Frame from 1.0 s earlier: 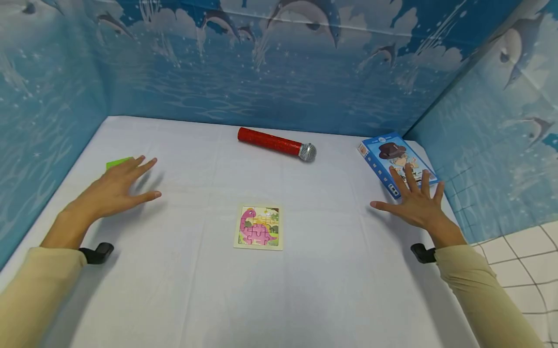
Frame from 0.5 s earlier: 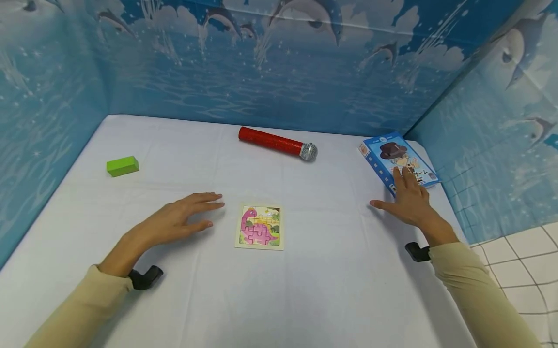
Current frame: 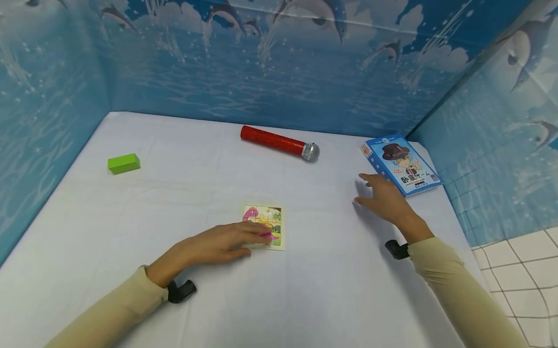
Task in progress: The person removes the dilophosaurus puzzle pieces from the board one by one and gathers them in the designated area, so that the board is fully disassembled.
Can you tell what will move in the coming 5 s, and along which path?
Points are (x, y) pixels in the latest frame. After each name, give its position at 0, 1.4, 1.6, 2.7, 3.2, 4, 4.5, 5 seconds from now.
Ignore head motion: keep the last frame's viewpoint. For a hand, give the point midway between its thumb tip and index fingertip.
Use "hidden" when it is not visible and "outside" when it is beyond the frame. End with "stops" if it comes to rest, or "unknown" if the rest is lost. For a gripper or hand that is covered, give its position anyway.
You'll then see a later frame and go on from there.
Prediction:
pink dinosaur head puzzle piece: (251, 213) (250, 212) (250, 211) (250, 210) (251, 209) (269, 205) (307, 208) (308, 210)
right hand: (366, 187) (260, 209) (259, 209) (259, 208) (259, 207) (277, 198) (314, 201) (314, 202)

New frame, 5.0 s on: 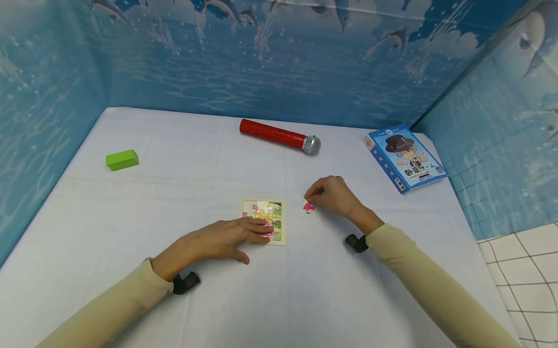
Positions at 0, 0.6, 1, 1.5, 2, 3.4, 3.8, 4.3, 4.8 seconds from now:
pale puzzle piece with pink tab: (263, 207) (263, 207) (262, 206) (263, 206) (264, 205) (333, 205) (332, 205) hidden hidden
right hand: (315, 198) (293, 199) (273, 205) (272, 204) (272, 202) (343, 199) (343, 199) (325, 193) (287, 204)

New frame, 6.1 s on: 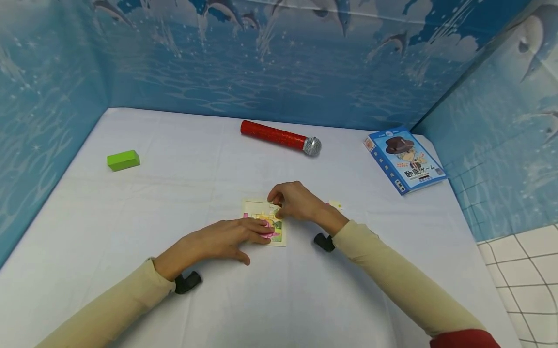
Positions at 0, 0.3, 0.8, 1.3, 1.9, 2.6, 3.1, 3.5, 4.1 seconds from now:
green treetop corner puzzle piece: (276, 208) (275, 207) (276, 208) (319, 208) (356, 206) stops
right hand: (281, 209) (281, 209) (282, 204) (324, 197) (360, 198) (339, 201) (289, 220) unknown

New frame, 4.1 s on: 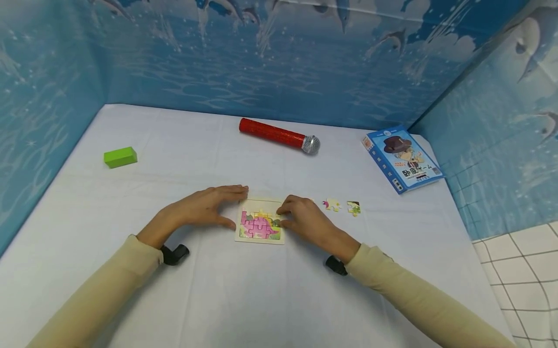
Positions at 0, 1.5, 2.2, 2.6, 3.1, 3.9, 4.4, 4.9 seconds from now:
pink and green neck puzzle piece: (248, 217) (247, 216) (247, 216) (248, 214) (271, 221) (308, 221) stops
right hand: (287, 219) (260, 214) (260, 212) (260, 212) (282, 215) (318, 217) (301, 211) (272, 215)

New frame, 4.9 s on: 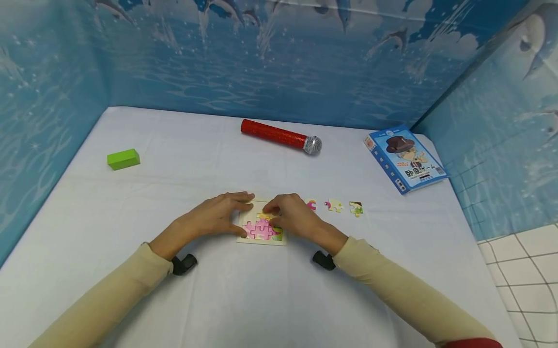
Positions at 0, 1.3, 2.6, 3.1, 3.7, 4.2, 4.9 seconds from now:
pink and yellow puzzle piece: (263, 221) (271, 219) (335, 226) stops
right hand: (274, 217) (280, 213) (339, 214) (291, 216) (285, 219) (287, 220) (282, 223)

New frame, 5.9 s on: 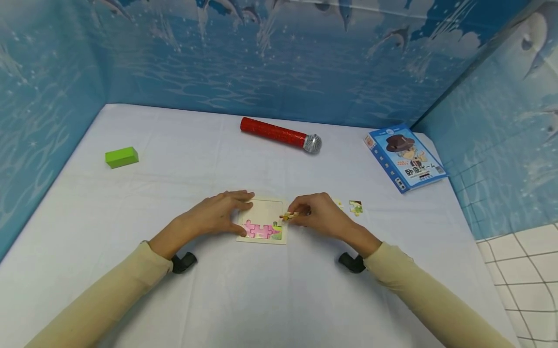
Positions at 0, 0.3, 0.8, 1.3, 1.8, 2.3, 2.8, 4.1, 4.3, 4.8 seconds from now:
yellow and green foliage puzzle piece: (289, 217) (317, 215) (358, 225) stops
pink and green corner puzzle piece: (249, 230) (249, 230) (249, 230) (249, 230) (249, 230) (249, 230) (247, 231) (303, 242) (308, 243) (309, 244)
right hand: (298, 219) (326, 216) (369, 221) (371, 227) (329, 220) (264, 225) (260, 226) (314, 239) (320, 242) (319, 242)

